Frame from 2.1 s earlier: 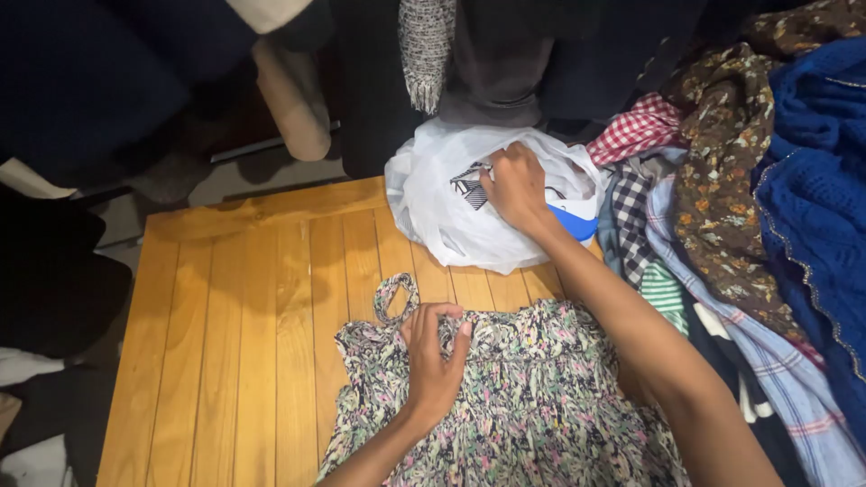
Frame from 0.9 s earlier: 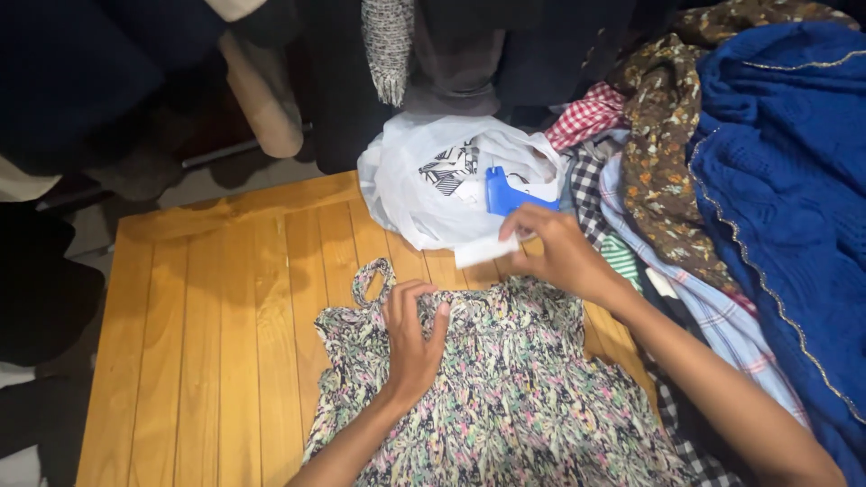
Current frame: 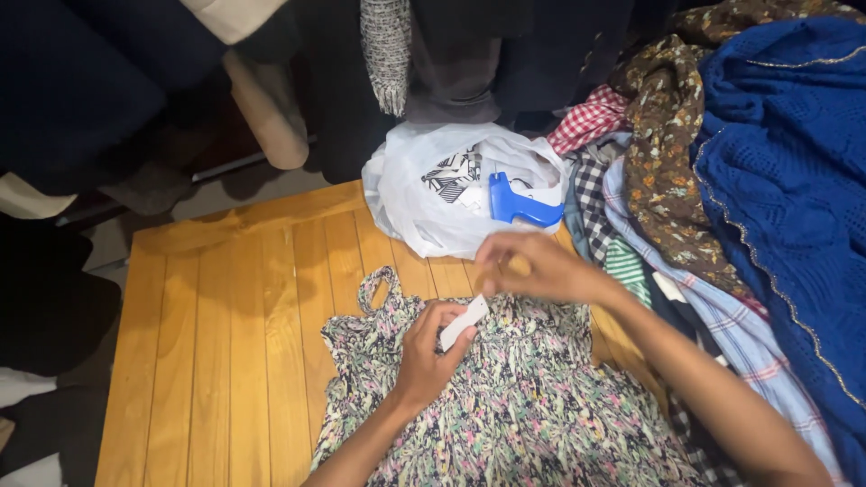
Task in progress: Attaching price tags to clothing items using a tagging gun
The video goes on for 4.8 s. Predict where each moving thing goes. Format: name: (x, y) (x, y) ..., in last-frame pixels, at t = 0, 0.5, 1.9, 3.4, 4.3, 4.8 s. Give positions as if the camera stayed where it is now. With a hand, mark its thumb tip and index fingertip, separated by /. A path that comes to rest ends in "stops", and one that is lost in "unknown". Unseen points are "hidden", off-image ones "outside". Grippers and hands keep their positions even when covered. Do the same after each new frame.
striped black and white price tag: (463, 322) (452, 310) (447, 312) (457, 302) (489, 333) (488, 326)
blue tagging gun: (514, 204) (507, 198) (549, 166) (528, 319) stops
left hand: (474, 331)/(468, 315) (460, 316)/(454, 299) (455, 316)/(448, 298) (459, 315)/(457, 287) (482, 330)/(481, 310) (484, 334)/(485, 312)
right hand: (483, 286)/(478, 277) (515, 225)/(507, 170) (546, 188)/(578, 131) (516, 329)/(485, 317) (522, 338)/(502, 332) (523, 332)/(499, 335)

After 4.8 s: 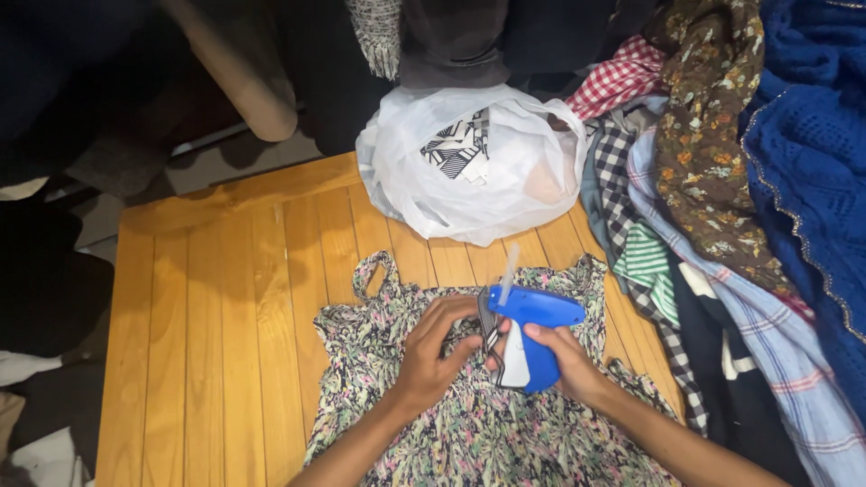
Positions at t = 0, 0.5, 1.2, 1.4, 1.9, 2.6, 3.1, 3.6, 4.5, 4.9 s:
striped black and white price tag: (487, 325) (504, 297) (501, 301) (502, 300) (503, 297) (480, 328) (477, 328) (476, 328) (482, 350) (488, 357)
blue tagging gun: (533, 326) (547, 307) (544, 311) (544, 310) (548, 309) (524, 328) (523, 329) (523, 329) (521, 339) (523, 340)
left hand: (480, 339)/(482, 311) (464, 319)/(466, 304) (452, 330)/(455, 319) (471, 326)/(461, 335) (457, 330)/(480, 316) (451, 314)/(459, 302) (449, 313)/(455, 297) (450, 314)/(455, 300) (465, 326)/(468, 313) (466, 331)/(473, 313)
right hand: (526, 330)/(500, 331) (537, 307)/(513, 308) (534, 310)/(513, 310) (534, 310)/(513, 309) (538, 313)/(515, 308) (517, 328)/(498, 330) (513, 329)/(495, 336) (513, 331)/(495, 334) (509, 339)/(495, 351) (507, 344)/(502, 360)

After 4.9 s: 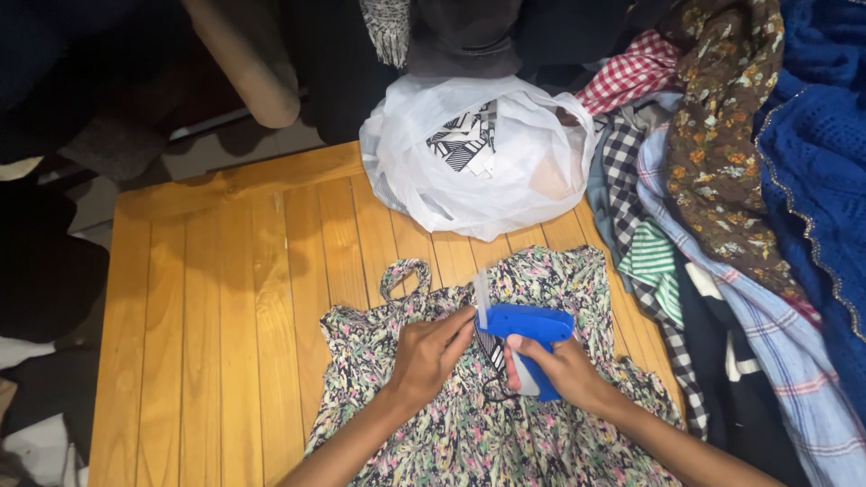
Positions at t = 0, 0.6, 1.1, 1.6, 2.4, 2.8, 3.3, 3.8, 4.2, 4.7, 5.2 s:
striped black and white price tag: (492, 352) (491, 352) (486, 349) (483, 350) (473, 332) (462, 320) (459, 316) (457, 323) (462, 330) stops
blue tagging gun: (528, 335) (526, 332) (527, 330) (519, 335) (516, 339) (530, 333) (501, 375) (511, 353) (540, 278) (529, 138) (512, 162)
left hand: (471, 325)/(478, 307) (468, 322)/(478, 302) (469, 324)/(475, 310) (465, 321)/(466, 315) (448, 313)/(451, 309) (440, 301)/(446, 300) (437, 301)/(448, 305) (438, 301)/(447, 311) (440, 312)/(445, 313) stops
right hand: (512, 339)/(506, 355) (514, 337)/(500, 343) (517, 337)/(505, 345) (509, 359)/(502, 353) (506, 366)/(496, 355) (512, 357)/(500, 335) (534, 370)/(498, 353) (511, 365)/(499, 339) (524, 308)/(524, 285) (525, 176)/(531, 145) (519, 194)/(525, 154)

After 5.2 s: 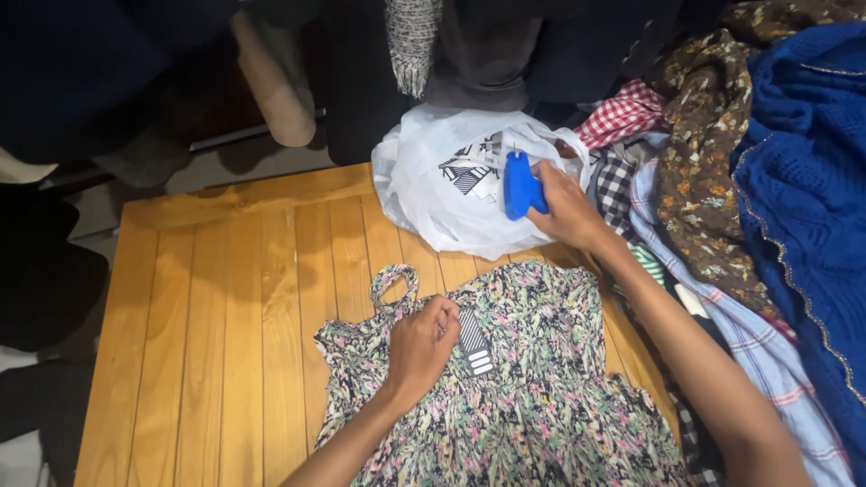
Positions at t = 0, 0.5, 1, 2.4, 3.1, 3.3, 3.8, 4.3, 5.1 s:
floral sleeveless dress: (487, 422) (489, 415) (497, 420) (461, 440) (317, 457) (242, 456) (228, 308) (214, 314) (211, 317)
striped black and white price tag: (475, 342) (474, 339) (471, 335) (410, 312) hidden hidden hidden hidden hidden
blue tagging gun: (521, 187) (516, 202) stops
left hand: (453, 323)/(457, 326) (447, 317)/(457, 322) (442, 303)/(433, 278) (285, 365)/(299, 370) (159, 431)/(136, 390) (101, 413)/(63, 338) (132, 287)/(69, 239) (90, 373)/(61, 363) (43, 400)/(46, 408)
right hand: (526, 217)/(533, 180) (519, 223)/(524, 192) (510, 258)/(506, 230) (494, 273)/(486, 254) (340, 282)/(318, 321) (316, 259)/(275, 276) (293, 216)/(273, 199) (327, 310)/(331, 280) (351, 331)/(359, 341)

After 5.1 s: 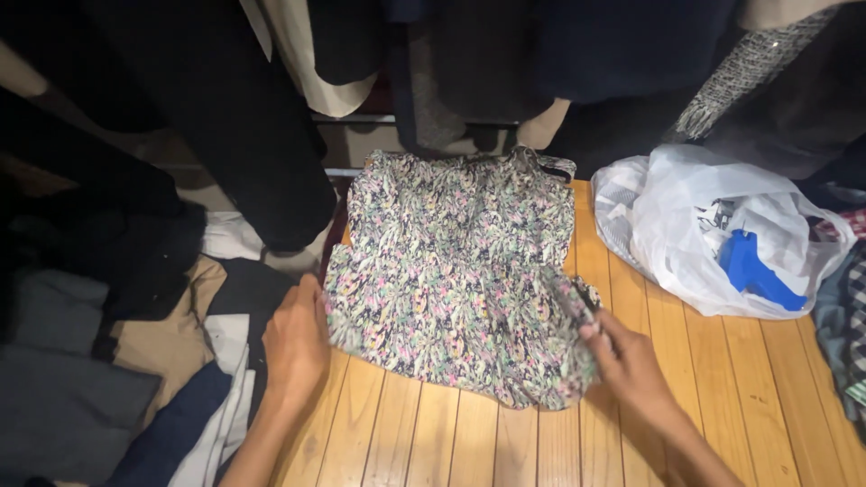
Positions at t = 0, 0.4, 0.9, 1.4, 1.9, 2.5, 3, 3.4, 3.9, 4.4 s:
floral sleeveless dress: (457, 277) (461, 287) (463, 287) (459, 323) (459, 339) (450, 367) (701, 257) stops
left hand: (318, 299)/(317, 305) (343, 325)/(326, 311) (306, 283)/(307, 276) (365, 387)/(361, 371) (325, 352)/(342, 350) (302, 419)/(268, 366) (385, 363)/(349, 316) (420, 351)/(385, 305) (458, 347)/(420, 294) (588, 374)/(574, 315)
right hand: (585, 334)/(581, 346) (586, 348)/(566, 343) (633, 308)/(591, 309) (582, 390)/(580, 365) (627, 377)/(596, 365) (626, 449)/(633, 453) (546, 360)/(557, 319) (520, 344)/(543, 295) (567, 347)/(571, 300) (659, 399)/(659, 346)

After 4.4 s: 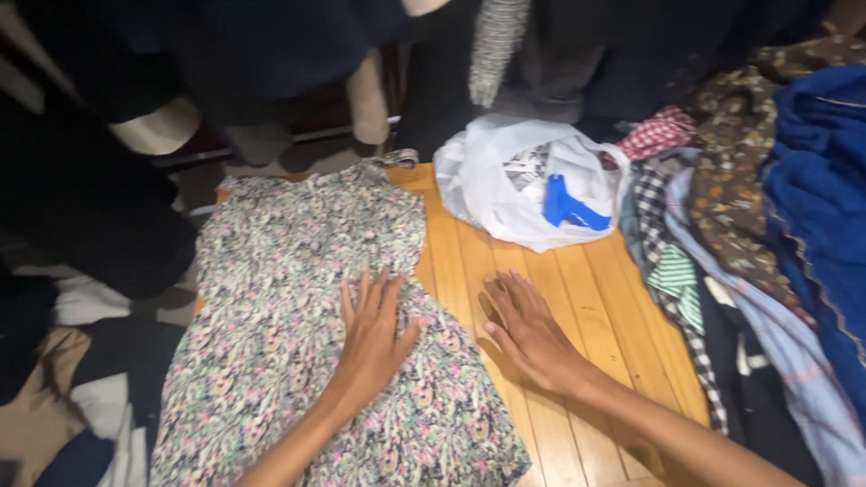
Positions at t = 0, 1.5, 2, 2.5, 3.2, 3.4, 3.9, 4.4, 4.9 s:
blue knit cardigan: (823, 210) (823, 210) outside outside outside outside outside outside (841, 283)
left hand: (425, 324)/(403, 277) (817, 299)/(811, 256) (818, 258)/(808, 231) (817, 274)/(784, 233) (796, 242)/(779, 237) (798, 258)/(767, 251) (734, 262)/(734, 275) (686, 305)/(661, 283) (650, 284)/(633, 278)
right hand: (484, 328)/(483, 285) (824, 290)/outside outside (849, 271)/outside outside/(856, 297) outside outside outside outside

